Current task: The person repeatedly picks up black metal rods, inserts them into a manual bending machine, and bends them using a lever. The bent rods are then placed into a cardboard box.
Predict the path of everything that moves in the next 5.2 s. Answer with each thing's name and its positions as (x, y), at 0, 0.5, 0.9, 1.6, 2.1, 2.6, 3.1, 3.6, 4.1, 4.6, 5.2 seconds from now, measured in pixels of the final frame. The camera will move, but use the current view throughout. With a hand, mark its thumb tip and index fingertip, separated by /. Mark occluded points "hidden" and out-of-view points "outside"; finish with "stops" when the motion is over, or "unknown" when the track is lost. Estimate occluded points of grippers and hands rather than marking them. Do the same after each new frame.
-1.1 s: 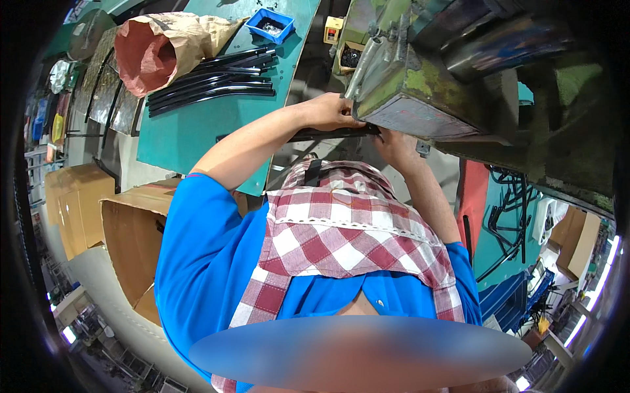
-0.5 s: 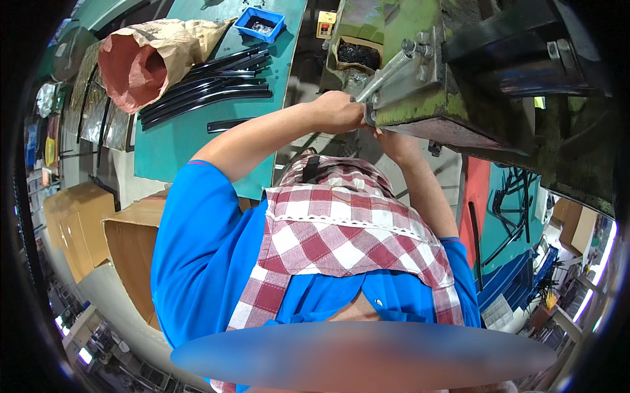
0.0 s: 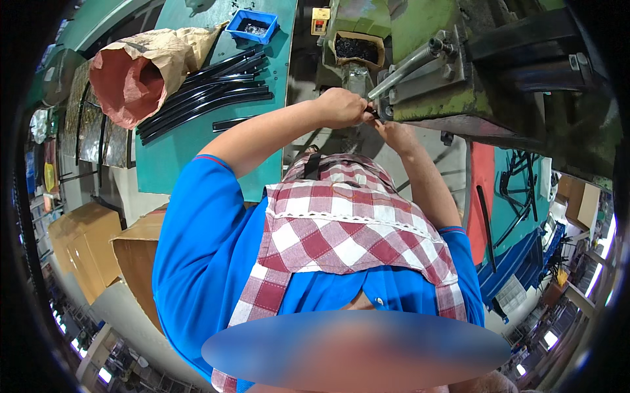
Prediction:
black metal tube frame: (305, 118) (313, 119) (311, 123) (327, 161) (344, 171) (350, 165) (336, 164) (339, 166) (339, 188) (276, 252) (257, 243)
left hand: (364, 121)/(355, 114) (364, 121)/(354, 121) (359, 131)/(350, 116) (375, 147)/(366, 142) (365, 155)/(356, 158) (304, 119)/(307, 109) (266, 73)/(270, 64) (302, 58)/(290, 43) (371, 168)/(362, 167) (319, 217)/(305, 220) (326, 241)/(323, 242)
right hand: (372, 122)/(377, 112) (389, 120)/(391, 109) (386, 115)/(390, 97) (397, 137)/(400, 124) (392, 155)/(396, 144) (414, 158)/(421, 149) (408, 168)/(414, 157) (408, 179)/(414, 168) (390, 161)/(390, 151) (346, 200)/(320, 191) (316, 213)/(308, 229)

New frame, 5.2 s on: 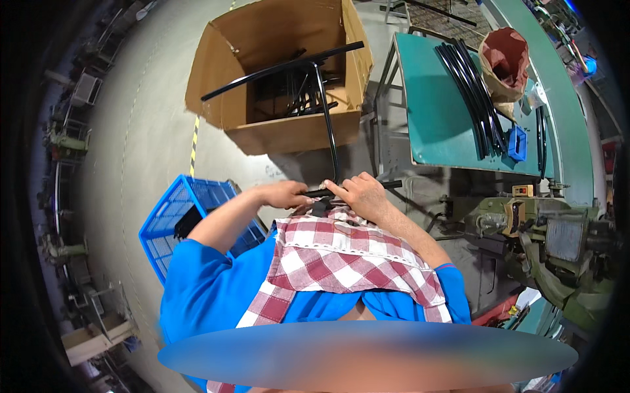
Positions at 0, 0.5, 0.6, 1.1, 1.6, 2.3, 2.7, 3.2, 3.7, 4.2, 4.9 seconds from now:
black metal tube frame: (328, 128) (299, 101) (287, 92) (257, 112) hidden hidden hidden hidden hidden hidden hidden
left hand: (309, 202)/(303, 201) (300, 160)/(288, 157) (287, 145)/(276, 142) (319, 191)/(321, 185) (385, 181)/(387, 176) (440, 136)/(439, 136) (429, 124)/(426, 124) (463, 150)/(459, 150) (433, 128)/(427, 130) (421, 145)/(418, 146) (419, 151)/(423, 150)
right hand: (346, 195)/(331, 184) (391, 203)/(394, 190) (392, 219)/(396, 208) (421, 239)/(435, 232) (437, 193)/(441, 192) (385, 271)/(388, 272) (398, 293)/(399, 294) (386, 292)/(388, 294) (390, 280)/(392, 282) (396, 272)/(399, 273) (403, 304)/(406, 306)

